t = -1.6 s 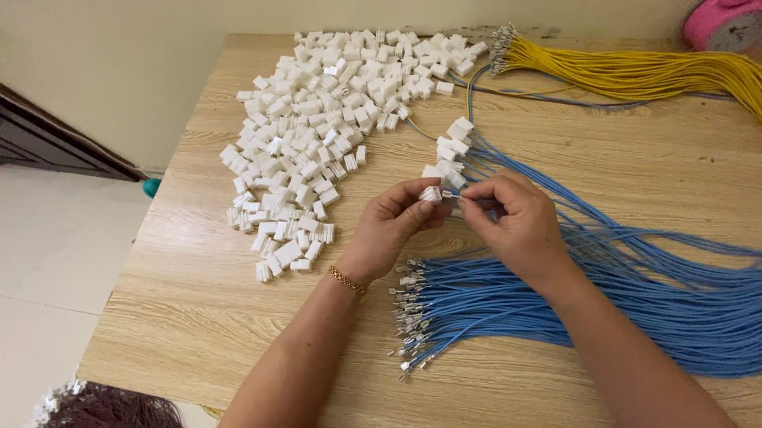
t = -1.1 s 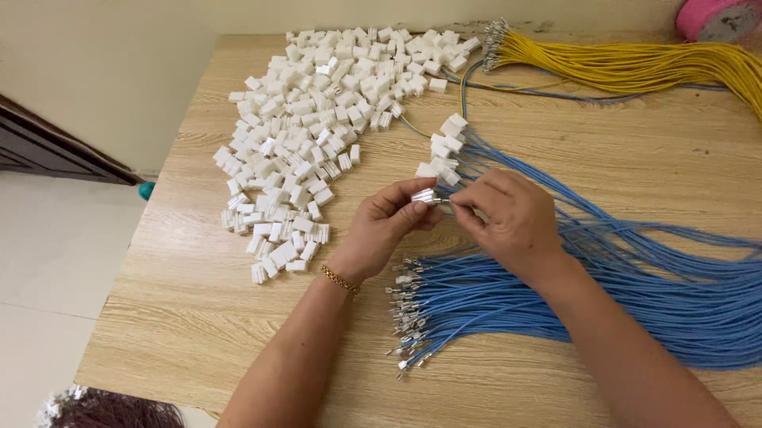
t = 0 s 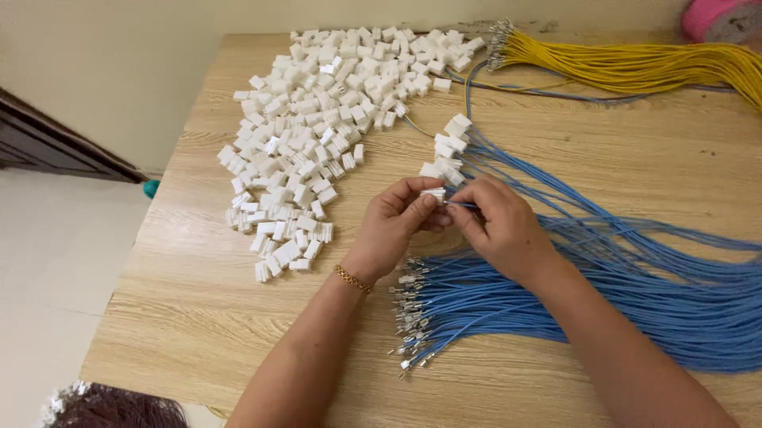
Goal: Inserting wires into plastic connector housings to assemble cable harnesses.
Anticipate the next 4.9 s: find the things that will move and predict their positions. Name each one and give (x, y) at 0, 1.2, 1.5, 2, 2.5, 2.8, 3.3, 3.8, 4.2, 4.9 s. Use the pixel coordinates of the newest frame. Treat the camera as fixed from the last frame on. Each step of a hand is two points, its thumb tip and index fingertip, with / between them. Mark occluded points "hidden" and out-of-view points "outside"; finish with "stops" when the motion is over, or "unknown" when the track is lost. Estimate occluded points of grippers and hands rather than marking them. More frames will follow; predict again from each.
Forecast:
white plastic connector housing: hidden hidden hidden (424, 184) (428, 188) (432, 190) (434, 195) (455, 190) (430, 230) (430, 230)
blue wire with metal terminal: hidden (435, 258) (445, 211) (455, 198) (456, 201) (456, 202) (452, 204) (478, 191) (457, 213) hidden
blue wire with metal terminal: hidden hidden hidden hidden hidden hidden hidden hidden (433, 257) (458, 207)
left hand: (429, 198)/(440, 185) (360, 144)/(359, 143) (401, 170)/(395, 150) (413, 185)/(424, 166) (414, 187)/(422, 175) (418, 189)/(428, 181) (426, 194)/(429, 189) (395, 175)/(381, 148) (367, 153)/(364, 144) (411, 191)/(421, 178)
right hand: (453, 210)/(460, 204) (435, 264)/(441, 252) (448, 218)/(451, 222) (457, 203)/(463, 197) (455, 208)/(467, 201) (454, 207)/(468, 203) (451, 212)/(463, 205) (474, 193)/(481, 171) (435, 267)/(439, 249) (461, 207)/(461, 207)

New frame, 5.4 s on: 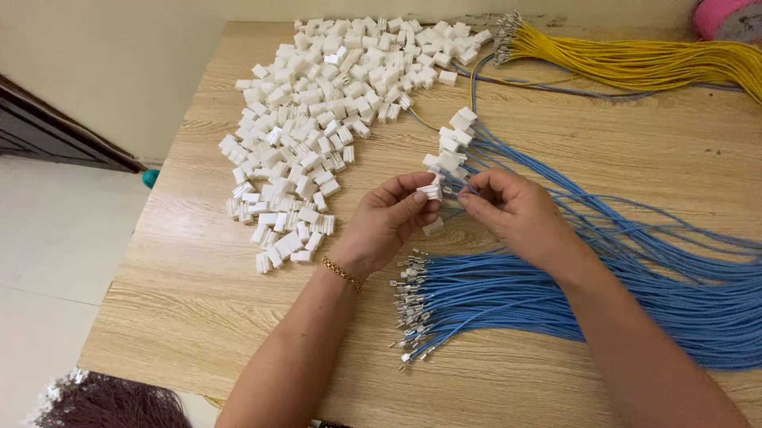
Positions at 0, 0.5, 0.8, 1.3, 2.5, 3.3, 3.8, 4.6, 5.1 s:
white plastic connector housing: (430, 191) (436, 193) (440, 195) (448, 197) (440, 187) hidden hidden hidden hidden
white plastic connector housing: hidden hidden hidden hidden hidden (424, 181) (428, 181) (439, 191) (443, 189)
left hand: (419, 195)/(431, 180) (421, 193)/(434, 184) (428, 196)/(438, 188) (434, 193)/(434, 179) (358, 147)/(363, 147) (411, 178)/(426, 166) (411, 177)/(426, 176) (427, 188)/(440, 178) (437, 188)/(444, 176)

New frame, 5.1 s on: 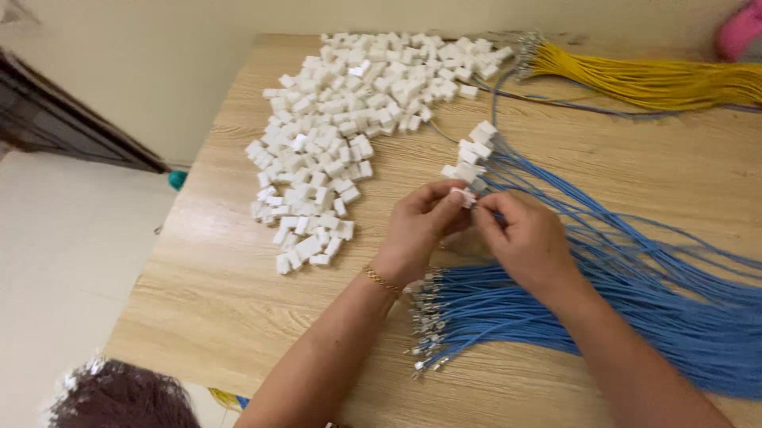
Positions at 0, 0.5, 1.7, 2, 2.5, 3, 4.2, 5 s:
white plastic connector housing: (462, 197) (448, 238) (448, 238) (448, 238) (448, 238) (448, 238) hidden hidden
white plastic connector housing: hidden hidden (450, 190) (453, 194) (462, 203) (441, 223) hidden hidden
blue wire with metal terminal: hidden (455, 252) (479, 202) (480, 205) (480, 208) hidden hidden hidden
small bunch of blue wires: hidden hidden hidden hidden hidden hidden (482, 215) (505, 192)
left hand: (455, 196)/(462, 185) (370, 167)/(363, 168) (439, 190)/(449, 178) (444, 196)/(453, 181) (457, 204)/(463, 192) (362, 196)/(353, 181) (364, 243)/(343, 193) (447, 185)/(443, 167)
right hand: (478, 212)/(483, 210) (461, 262)/(467, 248) (483, 207)/(492, 213) (486, 209)/(493, 214) (480, 214)/(489, 216) (459, 246)/(464, 240) (479, 231)/(476, 215) (490, 201)/(491, 203)

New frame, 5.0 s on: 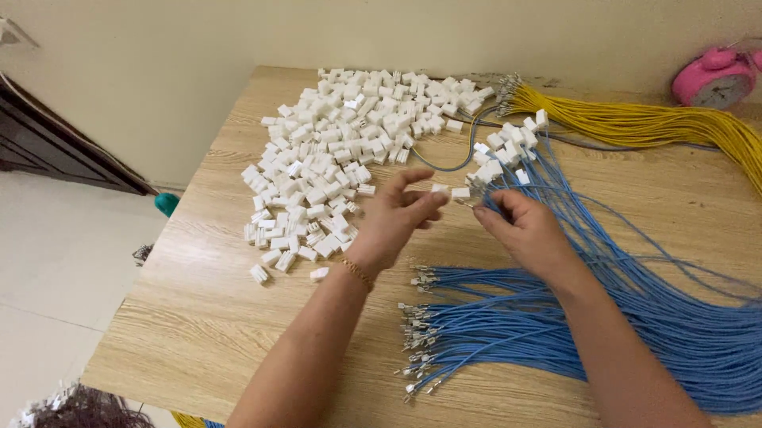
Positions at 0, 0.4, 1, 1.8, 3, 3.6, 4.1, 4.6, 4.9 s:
white plastic connector housing: (439, 190) (451, 188) (456, 190) (466, 196) (443, 216) stops
small bunch of blue wires: (491, 203) (498, 195) (508, 195) (490, 201) (491, 201) (492, 203) (496, 203) (484, 209) (483, 208)
left hand: (437, 197)/(433, 181) (438, 186)/(447, 177) (444, 194)/(452, 186) (451, 198)/(462, 191) (396, 227)/(386, 213) (434, 192)/(442, 183) (439, 194)/(446, 188) (454, 203)/(454, 196) (457, 205)/(456, 196)
right hand: (477, 212)/(478, 215) (482, 201)/(486, 205) (489, 201)/(494, 208) (477, 208)/(481, 210) (475, 213)/(478, 211) (476, 209)/(477, 210) (476, 211)/(481, 208) (468, 214)/(484, 216) (469, 215)/(483, 215)

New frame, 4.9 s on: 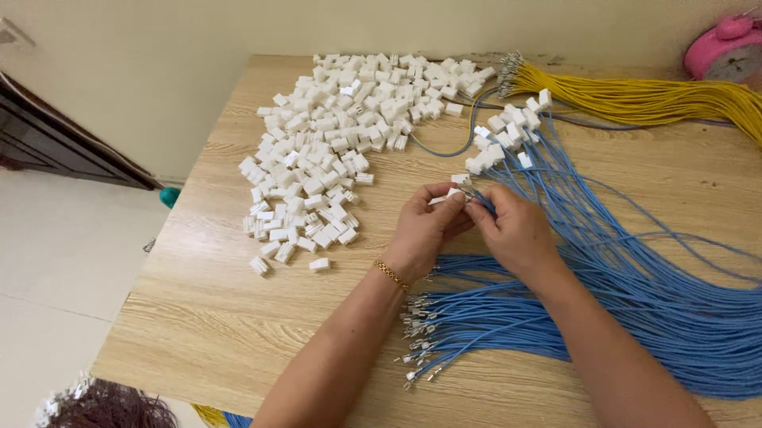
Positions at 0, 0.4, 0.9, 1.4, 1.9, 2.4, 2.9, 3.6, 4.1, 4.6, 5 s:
white plastic connector housing: hidden hidden hidden (447, 183) (454, 185) (458, 191) (469, 191) (454, 192) stops
small bunch of blue wires: (482, 200) (502, 183) (504, 189) (496, 189) (493, 199) (492, 201) (492, 198) (504, 187) (504, 195) (504, 195) (499, 200)
left hand: (455, 196)/(455, 187) (387, 181)/(386, 169) (415, 184)/(408, 171) (438, 182)/(445, 173) (440, 183)/(448, 178) (451, 190)/(454, 183) (460, 190)/(461, 181) (395, 190)/(390, 182) (441, 186)/(452, 176) (442, 190)/(450, 175) (443, 192)/(452, 176)
right hand: (467, 207)/(482, 207) (487, 190)/(489, 192) (485, 196)/(486, 196) (482, 197)/(485, 197) (474, 206)/(481, 205) (475, 206)/(481, 204) (479, 205)/(483, 200) (490, 195)/(494, 191) (483, 200)/(486, 197) (484, 203)/(488, 203) (480, 206)/(486, 204)

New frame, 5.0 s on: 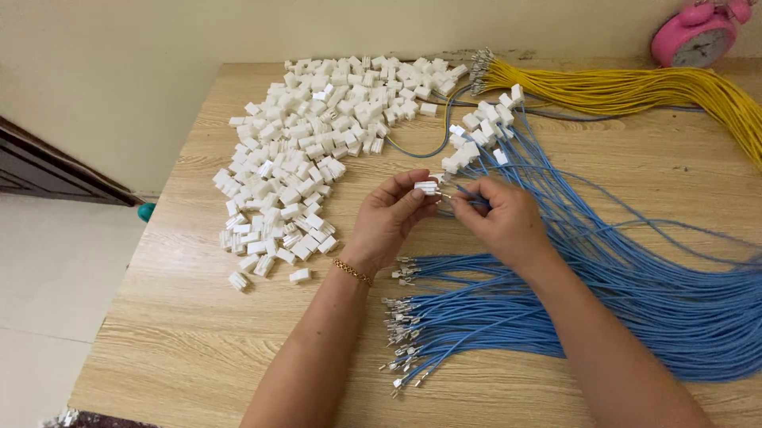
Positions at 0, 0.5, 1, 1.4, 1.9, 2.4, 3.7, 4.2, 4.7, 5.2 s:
white plastic connector housing: (426, 187) (433, 195) (442, 197) (434, 183) (434, 183) hidden hidden hidden hidden hidden
white plastic connector housing: hidden hidden hidden hidden (364, 210) (430, 199) (425, 187) (427, 189) (427, 192) (432, 195)
small bunch of blue wires: (473, 196) (463, 198) (466, 198) (475, 175) (475, 190) (462, 198) (473, 196) (477, 195) (471, 198) (466, 203)
left hand: (418, 191)/(425, 174) (425, 196)/(434, 182) (434, 198)/(441, 182) (323, 263)/(327, 229) (369, 221)/(368, 198) (432, 201)/(437, 185) (417, 193)/(425, 176) (414, 190)/(424, 177) (409, 183)/(428, 185) (417, 185)/(433, 190)
right hand: (454, 203)/(461, 201) (449, 207)/(458, 202) (453, 207)/(460, 205) (469, 184)/(467, 175) (461, 195)/(466, 188) (454, 204)/(455, 201) (452, 200)/(454, 192) (459, 197)/(461, 196) (454, 204)/(460, 201) (450, 209)/(455, 207)

